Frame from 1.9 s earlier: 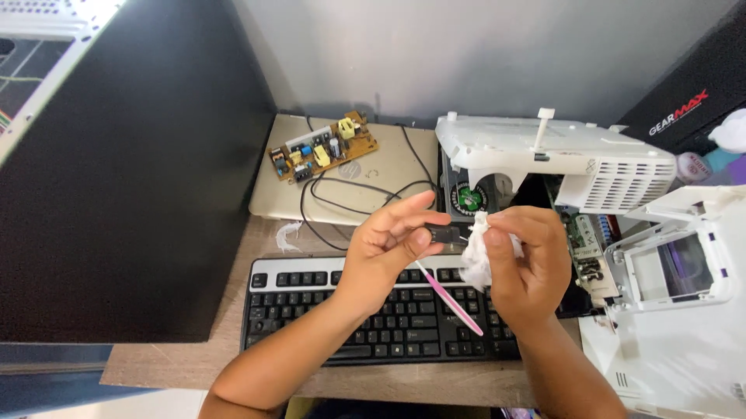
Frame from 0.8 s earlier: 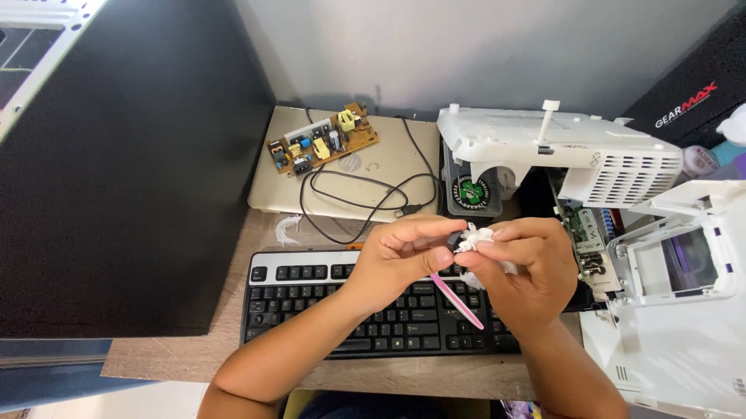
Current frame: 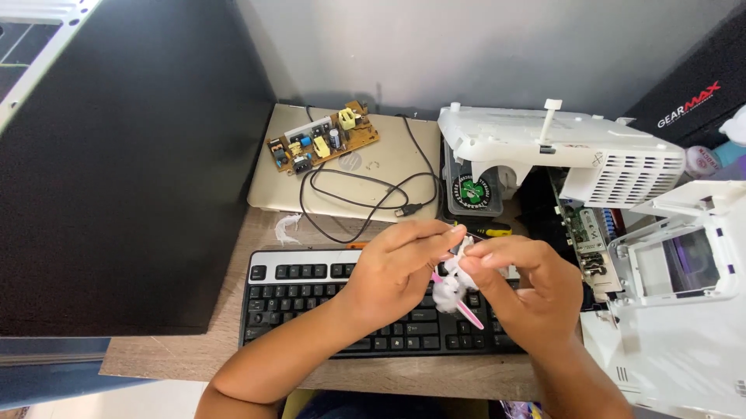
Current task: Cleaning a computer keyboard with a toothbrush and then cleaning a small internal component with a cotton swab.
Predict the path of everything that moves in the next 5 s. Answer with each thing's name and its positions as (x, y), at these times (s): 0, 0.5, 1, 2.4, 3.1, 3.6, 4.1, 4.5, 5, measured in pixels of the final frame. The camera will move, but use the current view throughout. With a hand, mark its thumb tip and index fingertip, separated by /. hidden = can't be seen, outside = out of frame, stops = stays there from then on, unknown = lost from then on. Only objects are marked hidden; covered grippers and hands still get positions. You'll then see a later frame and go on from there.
crumpled white tissue: (452, 283) (497, 229) hidden (471, 292) stops
wide black keycap: (442, 242) (423, 235) (342, 294) (245, 306) (250, 297) stops
left hand: (431, 244)/(457, 232) (411, 237)/(425, 210) (334, 295)/(340, 281) (248, 310)/(246, 292) (256, 310)/(253, 300) (248, 305)/(250, 297) (244, 304)/(250, 293) (249, 310)/(254, 305) (248, 316)/(254, 307)
right hand: (470, 262)/(487, 263) (494, 224)/(510, 230) (388, 295)/(385, 290) (326, 326)/(320, 304) (324, 327)/(317, 305) stops

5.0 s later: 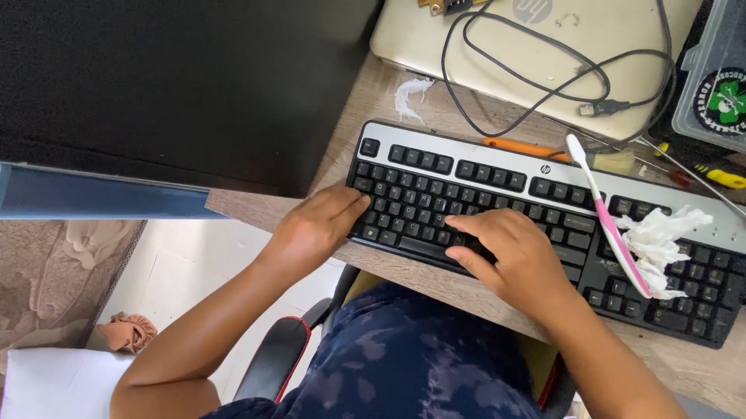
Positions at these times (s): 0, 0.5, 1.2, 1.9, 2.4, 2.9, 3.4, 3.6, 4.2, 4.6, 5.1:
pink and white toothbrush: (605, 215) (605, 215) (605, 215) (605, 215) (605, 215) (605, 215) (610, 201) (710, 187) (708, 179) stops
crumpled white tissue: (660, 244) (660, 244) (660, 244) (660, 244) (660, 244) (660, 244) (740, 218) outside outside stops
long red-handled screwdriver: (705, 184) (705, 184) (705, 184) (722, 193) (723, 194) outside (638, 242) (665, 263) outside (745, 360) outside
left hand: (358, 212)/(365, 203) (371, 234)/(367, 205) (381, 249)/(374, 221) (518, 339)/(562, 303) (513, 328)/(564, 303) (524, 338)/(556, 306) (561, 329)/(581, 299) (561, 330)/(582, 300) (647, 399)/(706, 370) (660, 387)/(708, 356) (663, 386)/(707, 358)
right hand: (450, 247)/(448, 218) (449, 250)/(446, 221) (588, 267)/(604, 246) (745, 227)/(739, 191) outside/(740, 202) outside (658, 249)/(654, 233) (745, 236)/outside outside outside outside

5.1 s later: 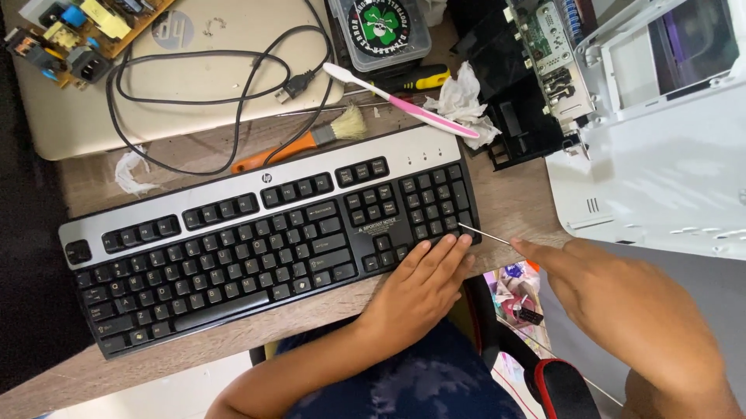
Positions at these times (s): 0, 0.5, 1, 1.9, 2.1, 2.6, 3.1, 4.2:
long red-handled screwdriver: (511, 243) (514, 248) (495, 247) (505, 267) (507, 270) (536, 264) (485, 136) hidden
small square black keycap: (451, 222) (451, 222) (451, 222) (440, 229) (437, 231) (365, 261) (350, 259) (366, 268)
left hand: (460, 295)/(474, 255) (464, 298)/(475, 257) (456, 300)/(477, 260) (444, 232)/(458, 216) (430, 241)/(440, 223) (362, 277)/(356, 254) (349, 277)/(339, 254) (363, 282)/(361, 269)
right hand: (547, 273)/(522, 243) (571, 295)/(518, 245) (516, 276)/(492, 238) (481, 241)/(477, 229) (487, 243)/(481, 228) (501, 226)/(481, 202) (477, 106)/(466, 73) (416, 122)/(420, 105)

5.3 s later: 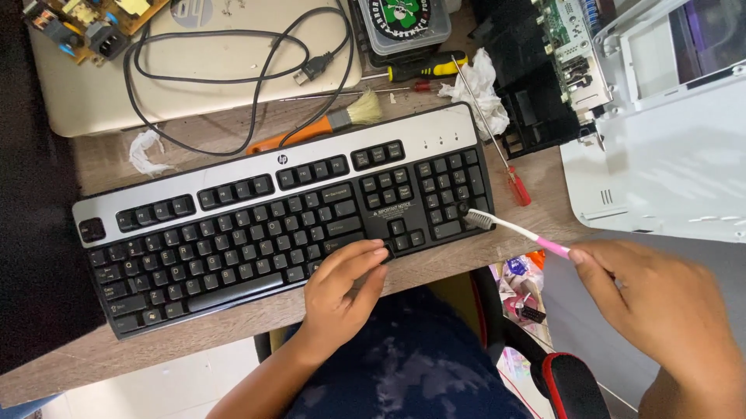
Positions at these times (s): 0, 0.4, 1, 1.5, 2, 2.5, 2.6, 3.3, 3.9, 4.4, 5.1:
pink and white toothbrush: (548, 244) (500, 159) (406, 103) (429, 105) (484, 145) (543, 236) (532, 248) (550, 226) (524, 252) (526, 251) (535, 250)
left hand: (383, 268)/(383, 254) (382, 270)/(385, 252) (384, 268)/(386, 248) (383, 264)/(385, 247) (388, 274)/(392, 257) (392, 268)/(396, 254) (391, 269)/(396, 254) (391, 264)/(399, 249) stops
right hand: (585, 258)/(578, 266) (532, 174)/(504, 168) (421, 127)/(419, 112) (449, 117)/(430, 101) (508, 164)/(494, 141) (573, 255)/(556, 238) (561, 269)/(543, 252) (571, 263)/(555, 222) (553, 286)/(527, 245) (551, 277)/(526, 246) (557, 269)/(533, 240)

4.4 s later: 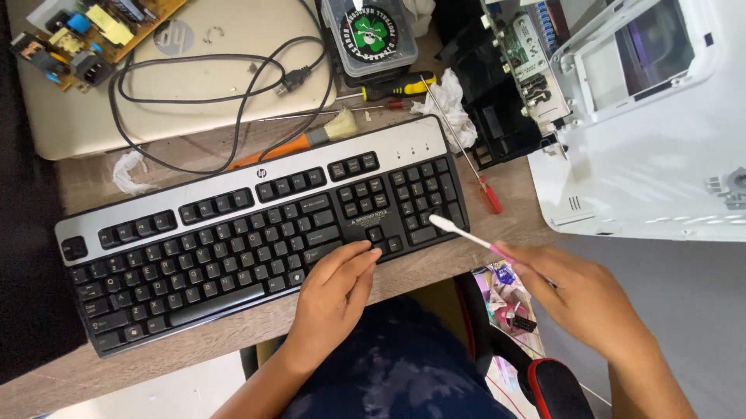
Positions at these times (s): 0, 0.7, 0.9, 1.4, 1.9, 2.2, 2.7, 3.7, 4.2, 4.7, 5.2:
pink and white toothbrush: (495, 249) (505, 249) (497, 248) (488, 252) (488, 250) (488, 249) (495, 233) (498, 235) (504, 236) (497, 241) (498, 239)
right hand: (520, 274)/(496, 245) (526, 266)/(504, 240) (520, 277)/(502, 245) (507, 262)/(486, 257) (508, 279)/(494, 246) (506, 259)/(484, 245) (522, 258)/(494, 223) (536, 259)/(502, 230) (541, 261)/(506, 228) (519, 259)/(493, 232) (522, 255)/(496, 229)

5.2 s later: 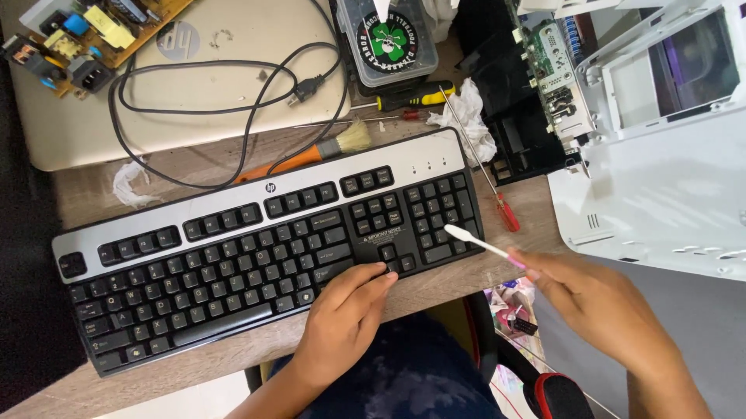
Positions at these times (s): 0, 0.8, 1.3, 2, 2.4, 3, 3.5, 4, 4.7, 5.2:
pink and white toothbrush: (515, 261) (539, 255) (520, 263) (518, 271) (499, 272) (527, 261) (557, 231) (382, 157) (354, 176) (351, 181)
small square black keycap: hidden hidden hidden hidden hidden hidden hidden (302, 211) (282, 163) (282, 167)
left hand: (381, 291)/(392, 276) (380, 290)/(390, 275) (380, 290)/(390, 276) (383, 290)/(392, 272) (383, 290)/(391, 272) (383, 291)/(392, 273) (384, 294)/(393, 277) (301, 228)/(288, 194) (267, 166)/(268, 135) (273, 184)/(280, 144)
right hand: (540, 280)/(512, 251) (560, 276)/(542, 247) (546, 290)/(521, 253) (537, 283)/(513, 276) (508, 295)/(499, 263) (548, 273)/(522, 254) (570, 250)/(555, 223) (393, 163)/(372, 135) (368, 191)/(343, 162) (365, 196)/(337, 166)

